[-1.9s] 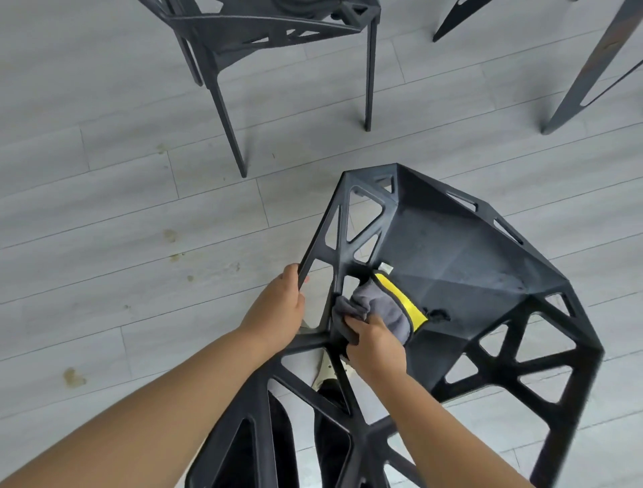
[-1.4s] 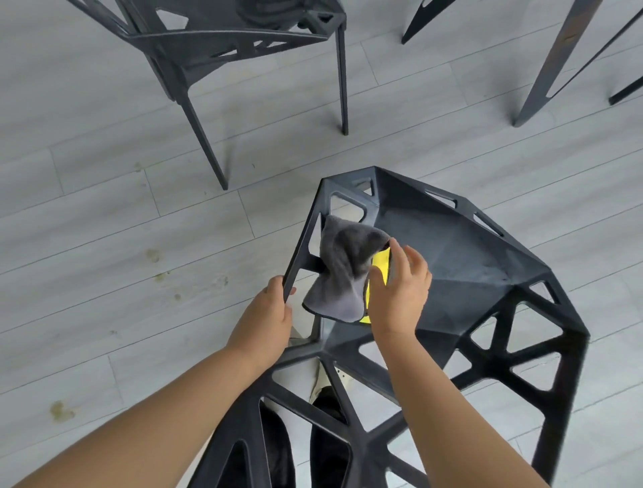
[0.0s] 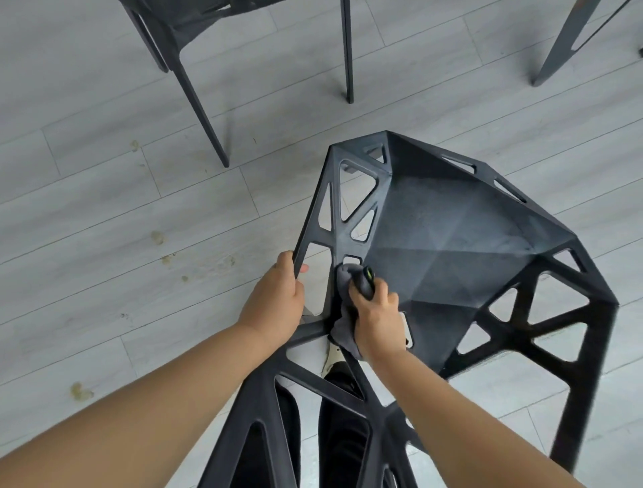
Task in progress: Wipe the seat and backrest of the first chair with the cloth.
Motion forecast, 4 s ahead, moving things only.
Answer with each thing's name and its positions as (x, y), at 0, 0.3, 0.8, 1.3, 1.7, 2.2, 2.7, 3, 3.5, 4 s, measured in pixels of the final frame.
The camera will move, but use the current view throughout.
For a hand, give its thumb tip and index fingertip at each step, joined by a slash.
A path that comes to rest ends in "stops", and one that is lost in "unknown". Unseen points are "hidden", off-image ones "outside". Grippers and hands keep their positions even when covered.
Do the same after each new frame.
grey and yellow cloth: (352, 302) (394, 344) (519, 255) (523, 254) (507, 284) (527, 228) (410, 218) (379, 295) (367, 342) (372, 346)
left hand: (293, 275)/(298, 262) (296, 277)/(287, 242) (322, 216)/(335, 175) (347, 229)/(366, 196) (332, 230)/(348, 203) (322, 233)/(337, 208) (333, 224)/(353, 202) stops
right hand: (349, 318)/(346, 294) (395, 329)/(369, 313) (492, 264)/(521, 230) (495, 270)/(515, 236) (477, 300)/(503, 267) (500, 244)/(531, 199) (383, 238)/(387, 197) (361, 334)/(352, 288) (361, 343)/(327, 321) (342, 337)/(328, 327)

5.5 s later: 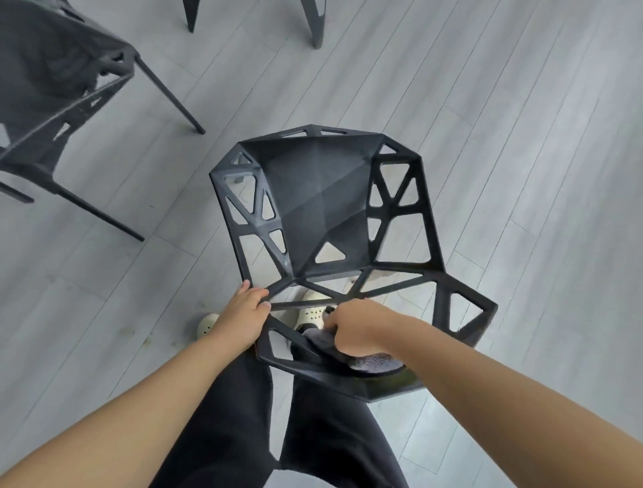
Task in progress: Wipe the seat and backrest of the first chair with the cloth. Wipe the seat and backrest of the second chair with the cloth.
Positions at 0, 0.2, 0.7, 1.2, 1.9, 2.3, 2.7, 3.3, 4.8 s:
grey and yellow cloth: (357, 350) (352, 375) (366, 392) (482, 367) (486, 325) (507, 363) (462, 487) outside outside
left hand: (266, 298)/(269, 285) (263, 312)/(274, 302) (270, 330)/(283, 322) (426, 380)/(402, 370) (452, 402)/(405, 350) (462, 408)/(408, 360) (366, 435)/(358, 404) outside outside
right hand: (341, 330)/(327, 343) (359, 354)/(336, 362) (326, 458)/(324, 408) (463, 397)/(452, 370) (492, 313)/(479, 288) (521, 368)/(503, 324) (471, 483)/(475, 450) outside outside

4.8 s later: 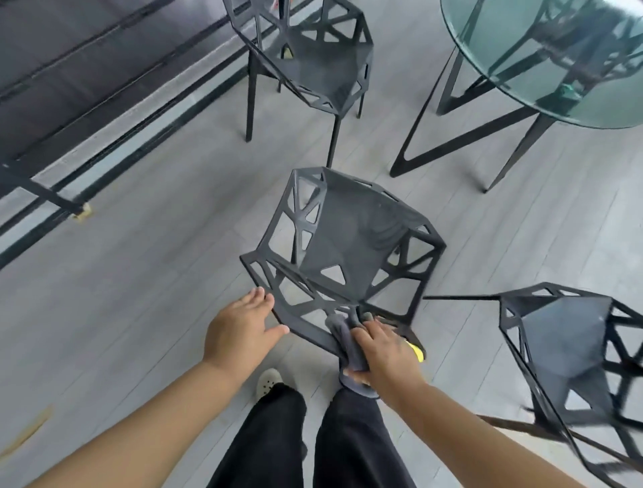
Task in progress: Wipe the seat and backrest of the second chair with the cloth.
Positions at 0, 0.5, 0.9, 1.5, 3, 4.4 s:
grey and yellow cloth: (364, 347) (311, 323) (351, 342) (270, 297) (322, 238) (354, 244)
left hand: (289, 315)/(272, 280) (241, 311)/(256, 278) (237, 317)/(246, 271) (178, 292)/(169, 265) (272, 215)/(261, 216) (318, 257)/(316, 232)
right hand: (347, 391)/(359, 353) (278, 349)/(289, 319) (338, 389)/(354, 340) (239, 301)/(262, 270) (327, 257)/(317, 237) (353, 260)/(341, 246)

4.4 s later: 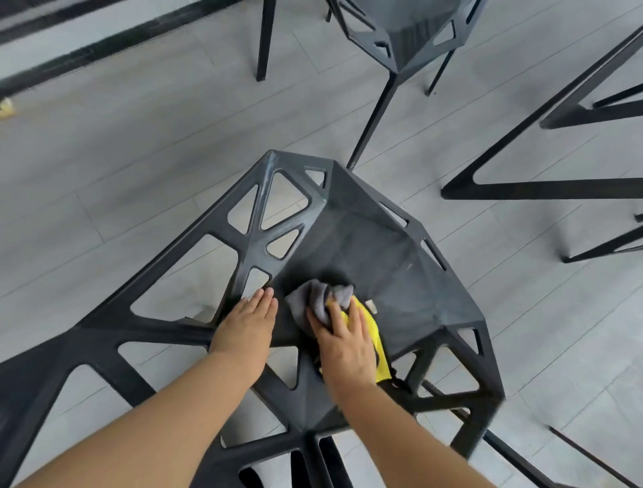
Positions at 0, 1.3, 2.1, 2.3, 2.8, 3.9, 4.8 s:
grey and yellow cloth: (342, 324) (358, 192) (426, 254) (419, 305) (423, 290) (394, 349) (471, 344)
left hand: (260, 336)/(276, 285) (259, 315)/(277, 288) (250, 320)/(275, 293) (249, 319)/(270, 295) (258, 313)/(277, 297) stops
right hand: (328, 354)/(316, 320) (339, 210)/(336, 174) (403, 273)/(419, 224) (392, 320)/(405, 273) (395, 302)/(407, 258) (357, 361)/(360, 319) (435, 351)/(449, 331)

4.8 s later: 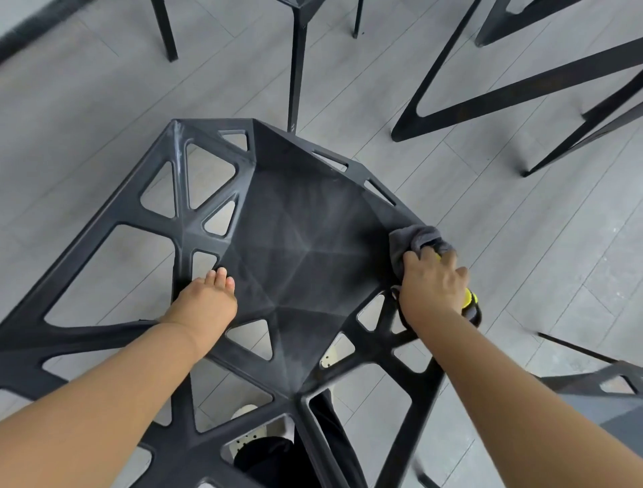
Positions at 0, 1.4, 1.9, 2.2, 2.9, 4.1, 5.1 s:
grey and yellow cloth: (430, 267) (324, 230) (318, 329) (333, 381) (297, 361) (309, 211) (208, 139)
left hand: (209, 297)/(232, 265) (205, 298)/(231, 262) (203, 298)/(232, 264) (202, 303)/(229, 266) (150, 258)/(171, 260) (106, 228)/(145, 224) (100, 224)/(137, 243)
right hand: (397, 283)/(408, 260) (314, 252)/(296, 220) (297, 371)/(283, 352) (302, 411)/(290, 396) (286, 430)/(260, 407) (298, 222)/(282, 196) (192, 142)/(191, 95)

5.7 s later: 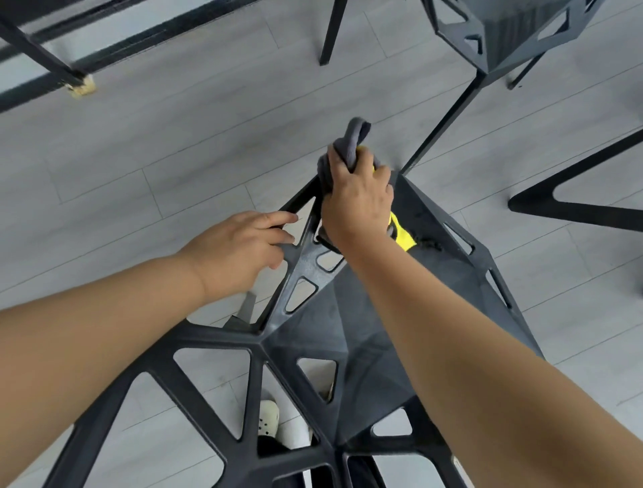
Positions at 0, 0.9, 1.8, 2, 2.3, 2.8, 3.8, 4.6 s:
grey and yellow cloth: (360, 186) (443, 210) (480, 245) (515, 293) (565, 415) outside (419, 463) (471, 396)
left hand: (250, 264)/(269, 273) (311, 318)/(339, 266) (342, 382)/(394, 328) (343, 379)/(394, 328) (350, 368)/(393, 330) (360, 360)/(397, 333) (348, 355)/(394, 334) (292, 309)/(324, 309)
right hand: (339, 187)/(337, 142) (410, 215)/(407, 184) (454, 240)/(452, 209) (487, 293)/(492, 259) (553, 409)/(551, 365) outside/(524, 462) (367, 478)/(339, 452) (447, 391)/(444, 347)

